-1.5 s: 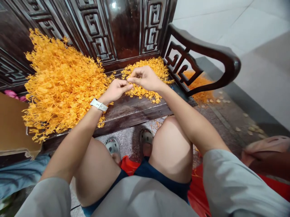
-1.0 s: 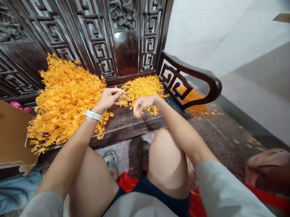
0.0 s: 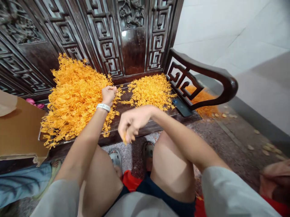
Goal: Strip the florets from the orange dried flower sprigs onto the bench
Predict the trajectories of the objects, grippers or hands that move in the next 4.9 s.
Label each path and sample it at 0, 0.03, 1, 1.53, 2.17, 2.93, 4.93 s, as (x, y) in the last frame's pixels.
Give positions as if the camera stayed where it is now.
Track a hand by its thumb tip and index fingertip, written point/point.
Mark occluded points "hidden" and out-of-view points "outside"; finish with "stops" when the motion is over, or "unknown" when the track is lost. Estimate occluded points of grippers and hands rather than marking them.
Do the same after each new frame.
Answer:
orange dried flower sprig: (119, 91) (120, 91) (125, 88) (119, 88) (127, 92) (129, 88) (126, 93)
small orange stem piece: (125, 140) (129, 145) hidden hidden hidden hidden hidden
left hand: (117, 87)/(117, 89) (117, 87)/(116, 89) (125, 84)/(124, 85) (119, 82)/(116, 85) (129, 90)/(128, 95) (126, 89)/(126, 91) (132, 99)/(124, 103)

